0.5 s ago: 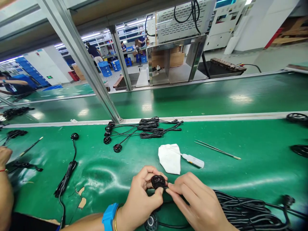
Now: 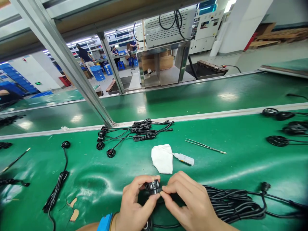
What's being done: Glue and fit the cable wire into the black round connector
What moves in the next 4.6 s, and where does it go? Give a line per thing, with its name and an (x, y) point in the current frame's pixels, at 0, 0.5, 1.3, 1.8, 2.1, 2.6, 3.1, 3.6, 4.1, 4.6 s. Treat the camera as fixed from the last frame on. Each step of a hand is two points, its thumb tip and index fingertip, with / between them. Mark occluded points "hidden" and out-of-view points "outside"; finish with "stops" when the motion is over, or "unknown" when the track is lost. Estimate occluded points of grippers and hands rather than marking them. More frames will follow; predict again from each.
black round connector with cable: (153, 187) (148, 175) (146, 178) stops
long metal tweezers: (206, 146) (207, 146) (171, 189) (167, 201) (163, 173) (164, 179) (160, 183) (174, 173) (163, 194) (198, 144)
left hand: (156, 194)/(154, 182) (154, 179)/(152, 169) (155, 183)/(156, 177) (154, 181)/(156, 180) (155, 183)/(157, 181) (155, 183)/(156, 181) (155, 189)/(158, 185) (155, 186)/(157, 179) (155, 191)/(158, 184) (155, 186)/(155, 176)
right hand: (165, 189)/(165, 195) (208, 146)/(205, 146) (165, 185)/(157, 185) (161, 188)/(150, 186) (159, 176)/(153, 180) (160, 178)/(153, 181) (159, 184)/(150, 187) (168, 176)/(161, 181) (160, 187)/(150, 193) (200, 146)/(202, 147)

